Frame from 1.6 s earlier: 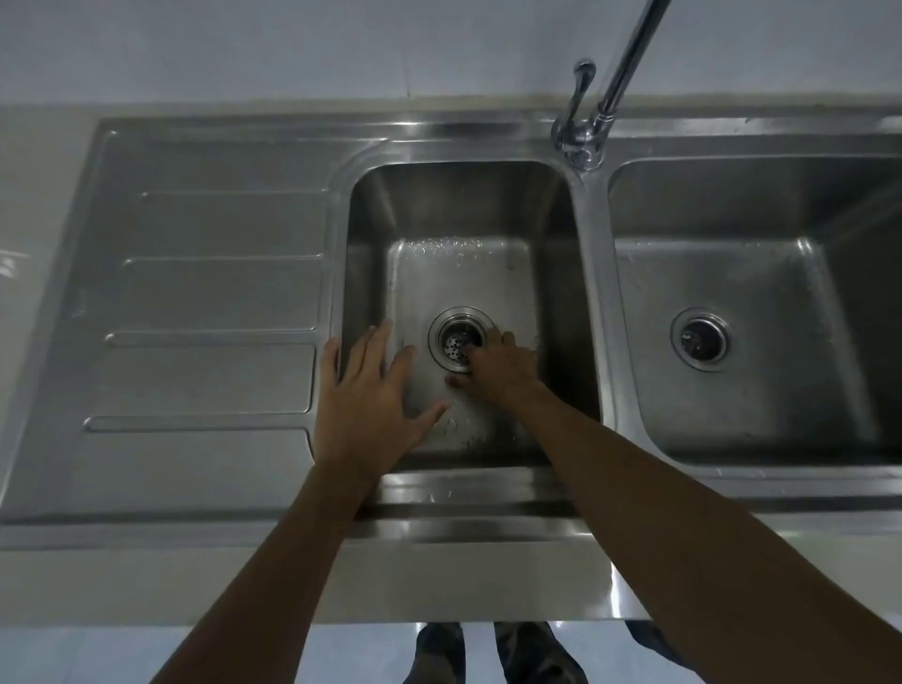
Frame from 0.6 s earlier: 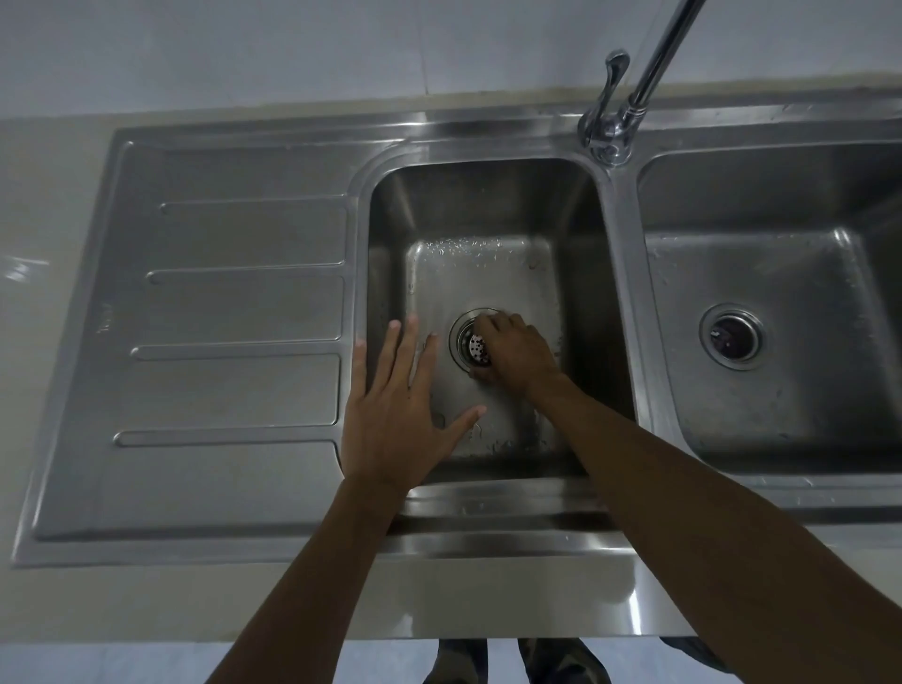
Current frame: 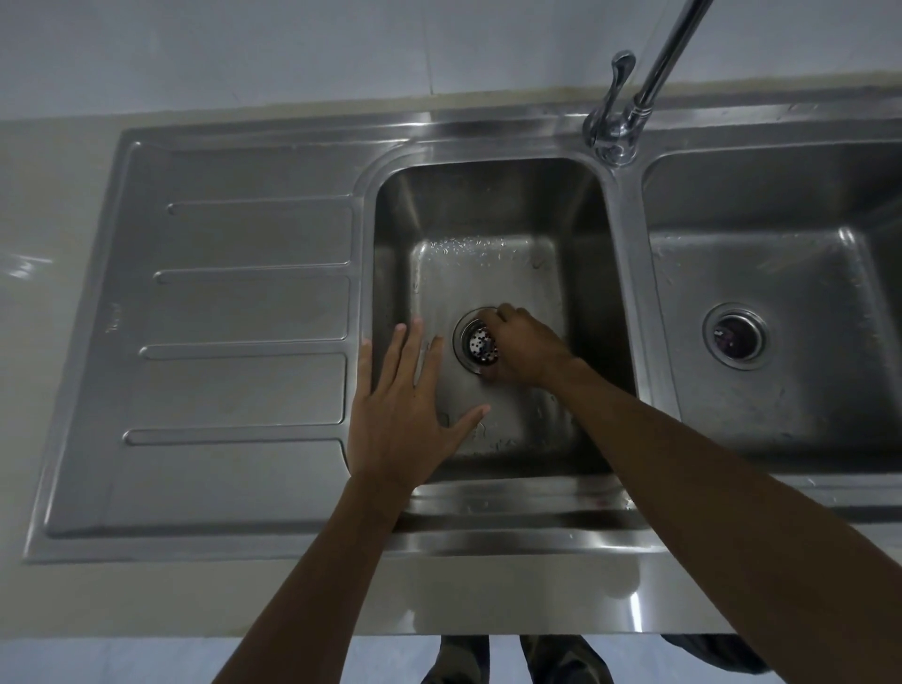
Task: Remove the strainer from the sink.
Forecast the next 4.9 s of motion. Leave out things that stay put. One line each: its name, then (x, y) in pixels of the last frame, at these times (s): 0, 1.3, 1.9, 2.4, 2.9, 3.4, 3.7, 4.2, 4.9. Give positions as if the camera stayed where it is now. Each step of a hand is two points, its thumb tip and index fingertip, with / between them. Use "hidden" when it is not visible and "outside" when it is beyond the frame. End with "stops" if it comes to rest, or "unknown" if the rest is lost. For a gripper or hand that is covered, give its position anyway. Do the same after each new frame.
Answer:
round metal sink strainer basket: (485, 344) (493, 388) stops
round metal sink strainer basket: (737, 336) (737, 336) (737, 336) (737, 336) (744, 333) (732, 372) (721, 382) stops
left hand: (485, 405)/(432, 334) (559, 407)/(505, 318) (808, 398)/(759, 300) (753, 378)/(725, 306) (752, 377)/(723, 307) (756, 375)/(725, 307) (754, 376)/(724, 307) (753, 375)/(723, 308) (735, 364)/(719, 308)
right hand: (483, 378)/(483, 317) (543, 377)/(562, 307) (807, 395)/(835, 349) (739, 374)/(741, 352) (757, 356)/(761, 355) (751, 393)/(743, 395) (739, 397)/(728, 367) (718, 418)/(712, 360) (728, 418)/(728, 345)

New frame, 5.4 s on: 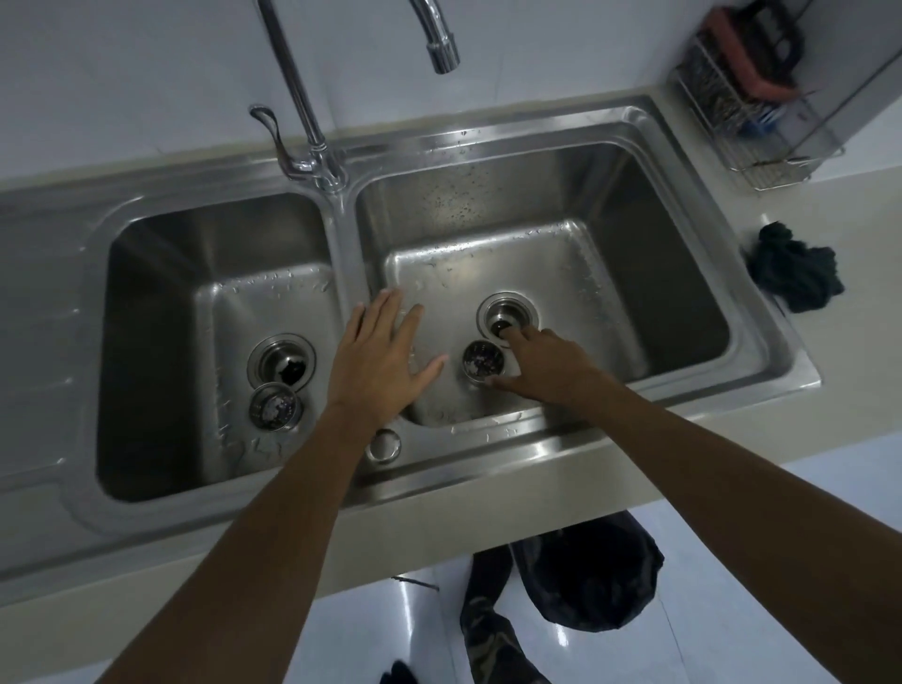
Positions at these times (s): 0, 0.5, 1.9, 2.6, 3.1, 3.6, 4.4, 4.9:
round metal sink strainer basket: (275, 406) (275, 406) (258, 365) (527, 345) (531, 358) (530, 358) (542, 356) (542, 356)
left hand: (444, 355)/(415, 301) (380, 430)/(340, 371) (262, 397)/(207, 346) (519, 358)/(456, 299) (494, 378)/(444, 329) (493, 374)/(446, 329) (623, 289)/(569, 237) (762, 229)/(716, 171)
right hand: (488, 383)/(507, 333) (449, 393)/(472, 362) (271, 397)/(264, 338) (529, 366)/(536, 317) (537, 373)/(542, 334) (534, 379)/(539, 330) (673, 270)/(693, 239) (785, 168)/(804, 139)

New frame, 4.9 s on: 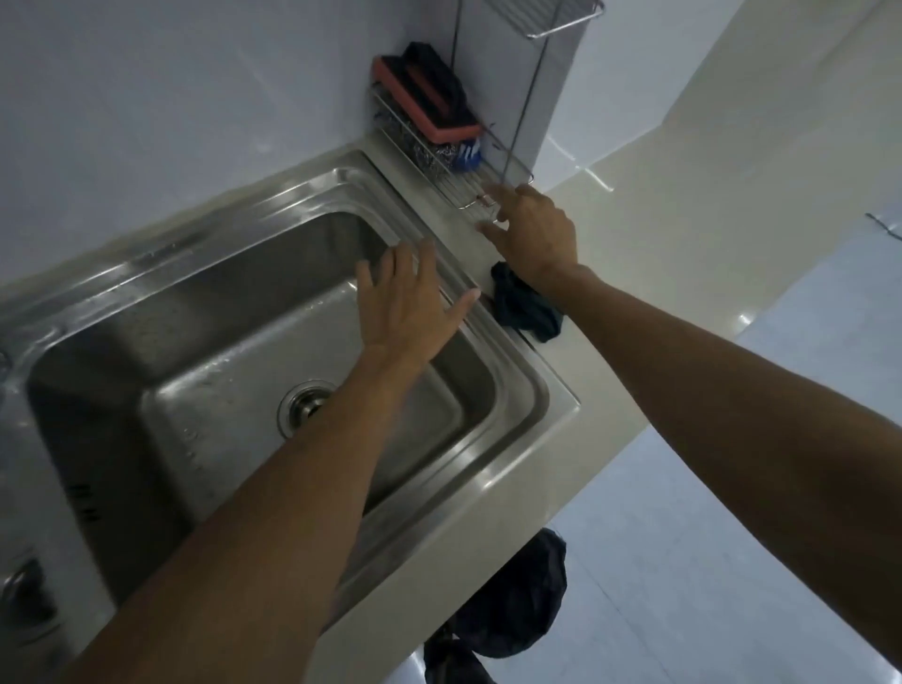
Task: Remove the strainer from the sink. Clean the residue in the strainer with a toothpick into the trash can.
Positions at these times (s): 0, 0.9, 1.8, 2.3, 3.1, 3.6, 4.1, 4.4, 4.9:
round metal sink strainer basket: hidden (296, 477) (351, 456) (610, 607) (506, 596) (488, 599) (494, 593) (492, 589) (482, 584)
thin red toothpick: (490, 202) (335, 412) (369, 487) outside (521, 635) (519, 620) (514, 619) (509, 609) (510, 610)
left hand: (474, 288)/(420, 237) (310, 475)/(277, 423) (362, 524)/(359, 433) (633, 683)/(627, 593) (515, 637)/(521, 585) (495, 635)/(502, 586) (503, 626)/(504, 577) (501, 623)/(502, 574) (485, 616)/(493, 571)
right hand: (479, 217)/(488, 183) (315, 399)/(319, 390) (389, 476)/(383, 470) outside (528, 645)/(521, 629) (526, 630)/(523, 621) (518, 629)/(515, 617) (515, 619)/(515, 608) (518, 621)/(517, 610)

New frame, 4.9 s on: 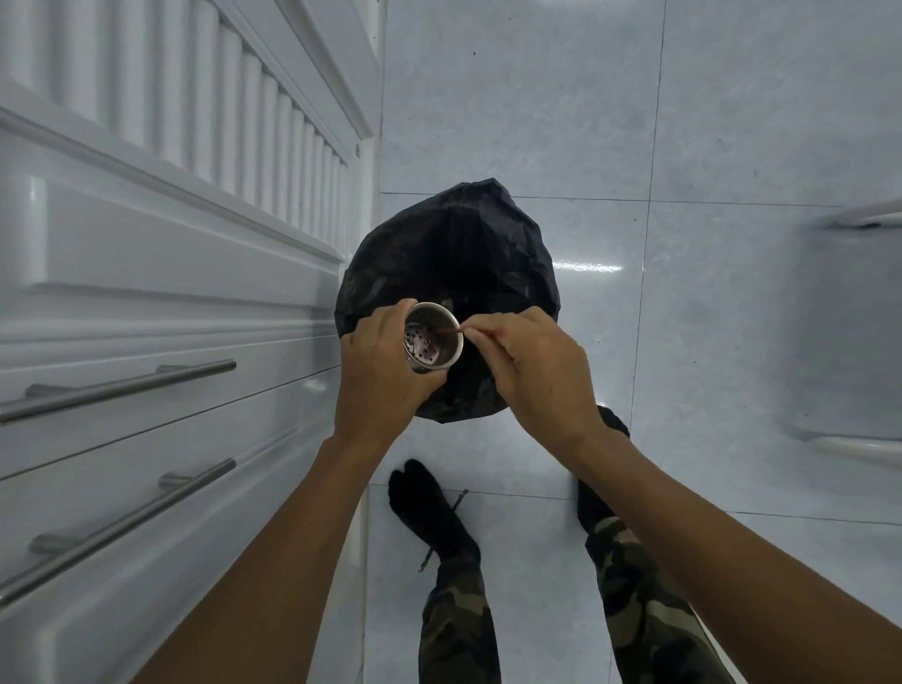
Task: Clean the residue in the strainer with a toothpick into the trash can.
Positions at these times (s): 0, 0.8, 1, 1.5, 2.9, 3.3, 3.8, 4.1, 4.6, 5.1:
thin red toothpick: (455, 330) (450, 335) (441, 339) (459, 342) (458, 356) (476, 347) (460, 357) (462, 357) (476, 346) (459, 360)
left hand: (451, 368)/(409, 309) (457, 352)/(411, 293) (458, 346)/(412, 291) (442, 376)/(414, 309) (437, 373)/(411, 308) (445, 376)/(416, 313) (446, 377)/(414, 316) (446, 379)/(416, 319) stops
right hand: (474, 331)/(470, 319) (466, 348)/(464, 330) (456, 355)/(453, 332) (473, 352)/(470, 335) (474, 365)/(466, 351) (494, 353)/(489, 341) (476, 358)/(470, 347) (479, 354)/(472, 345) (495, 345)/(490, 336) (475, 358)/(468, 348)

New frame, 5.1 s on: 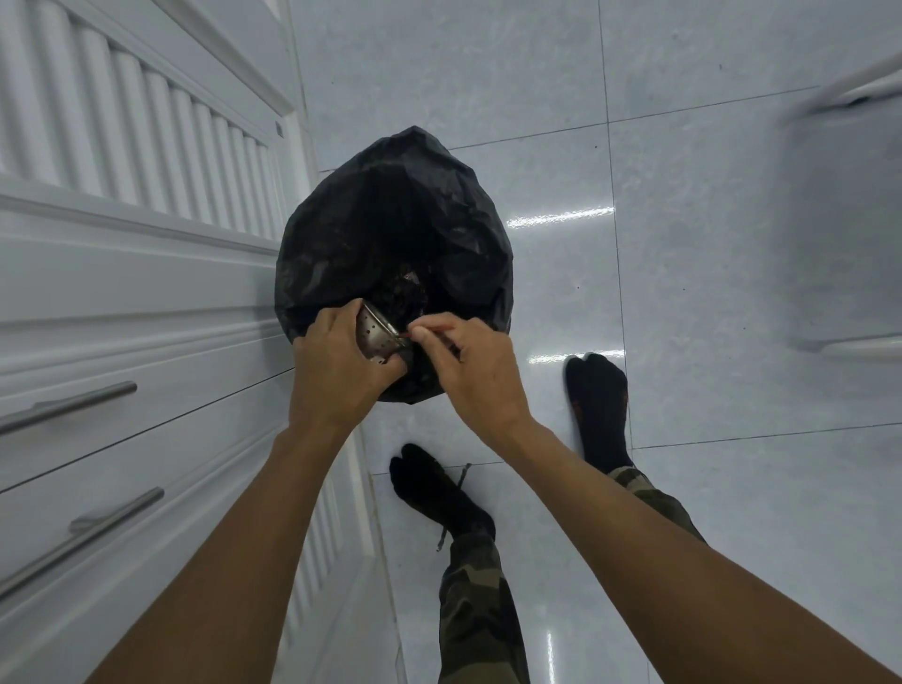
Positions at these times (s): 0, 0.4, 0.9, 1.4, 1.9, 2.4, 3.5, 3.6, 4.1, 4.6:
round metal sink strainer basket: (379, 333) (383, 336) (371, 330) (367, 332) (376, 333) (307, 257) hidden outside outside hidden
thin red toothpick: (407, 334) (410, 329) (421, 309) (417, 316) (433, 303) (420, 207) hidden hidden hidden hidden
left hand: (409, 357)/(360, 304) (411, 364)/(369, 308) (396, 357)/(352, 305) (393, 359)/(342, 298) (409, 356)/(353, 304) (368, 297)/(267, 203) unknown
right hand: (423, 329)/(417, 320) (424, 326)/(418, 319) (441, 309)/(439, 298) (436, 315)/(434, 303) (453, 301)/(452, 293) (456, 196)/(449, 188) unknown

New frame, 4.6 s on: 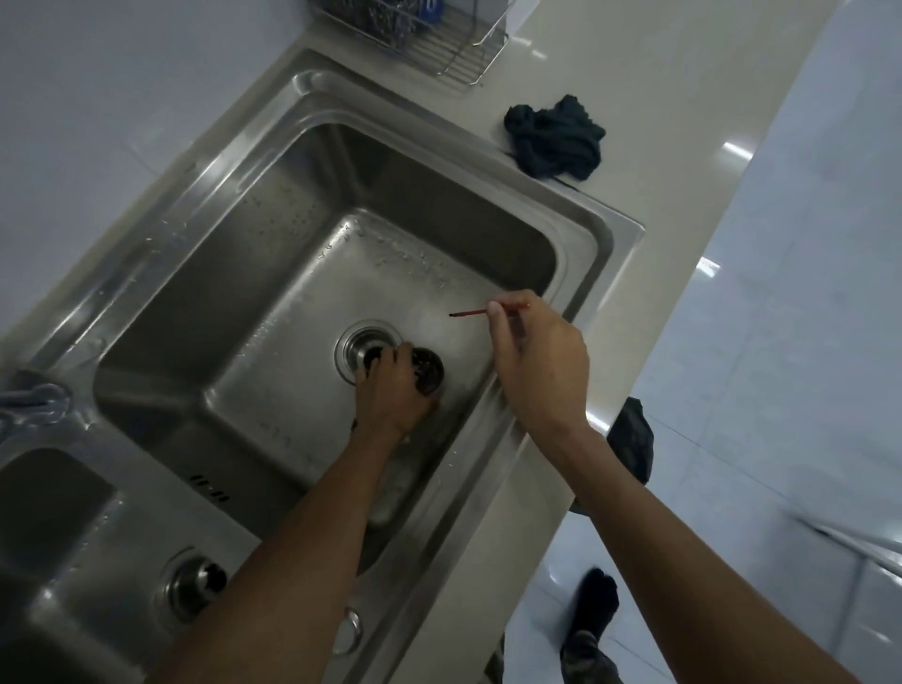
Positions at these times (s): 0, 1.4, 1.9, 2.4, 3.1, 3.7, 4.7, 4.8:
round metal sink strainer basket: (421, 371) (674, 466) (603, 473) (597, 475) (591, 472) (581, 469) stops
thin red toothpick: (479, 312) (713, 474) (630, 487) (609, 489) (608, 484) (597, 485) stops
left hand: (439, 396)/(407, 350) (683, 488)/(667, 440) (604, 495)/(598, 452) (605, 495)/(593, 454) (593, 491)/(588, 450) (578, 488)/(582, 449) (575, 491)/(579, 455) (575, 491)/(579, 456)
right hand: (497, 302)/(496, 300) (725, 491)/(719, 476) (639, 497)/(633, 488) (614, 497)/(612, 488) (616, 492)/(613, 483) (604, 493)/(602, 485) (607, 498)/(606, 490) (611, 499)/(610, 491)

